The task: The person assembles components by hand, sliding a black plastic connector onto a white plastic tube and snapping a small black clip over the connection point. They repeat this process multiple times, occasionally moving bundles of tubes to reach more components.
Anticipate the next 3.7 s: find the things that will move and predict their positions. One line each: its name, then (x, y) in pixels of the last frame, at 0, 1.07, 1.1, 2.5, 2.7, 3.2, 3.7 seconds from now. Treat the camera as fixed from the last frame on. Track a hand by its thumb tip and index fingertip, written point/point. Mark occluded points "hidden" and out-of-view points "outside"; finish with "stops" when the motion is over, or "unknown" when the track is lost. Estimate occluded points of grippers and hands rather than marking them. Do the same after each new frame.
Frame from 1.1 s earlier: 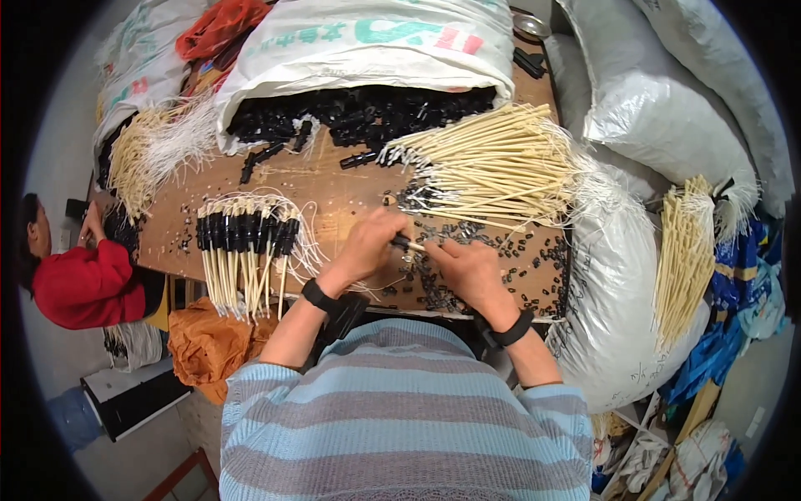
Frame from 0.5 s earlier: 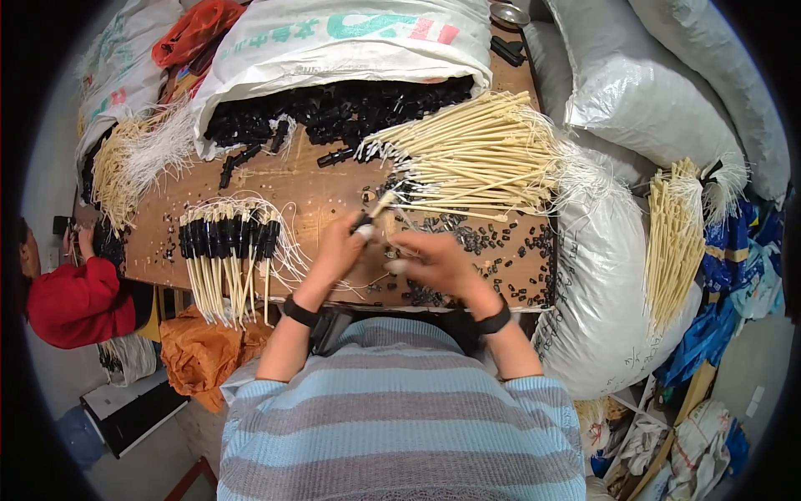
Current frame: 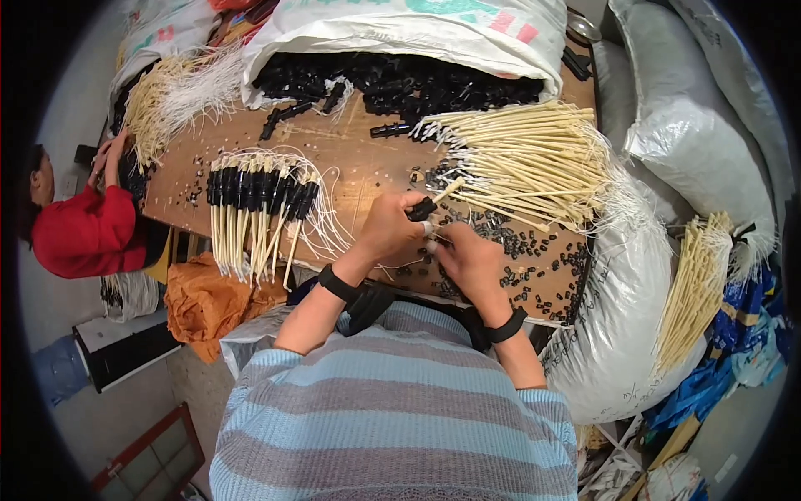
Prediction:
cream tube with black connector and white string: (422, 209) (427, 215) (426, 214) (433, 242) (438, 243) (428, 235) (428, 235)
small black clip: hidden hidden hidden hidden (408, 190) (441, 223) (438, 224)
left hand: (426, 223)/(432, 211) (424, 228)/(435, 207) (424, 228)/(435, 208) (413, 208)/(412, 195) (404, 191)/(406, 179) (439, 226)/(445, 211) (432, 228)/(437, 220)
right hand: (437, 243)/(443, 231) (445, 239)/(443, 231) (445, 240)/(443, 231) (448, 239)/(446, 232) (454, 238)/(452, 234) (444, 230)/(437, 233) (443, 236)/(445, 231)

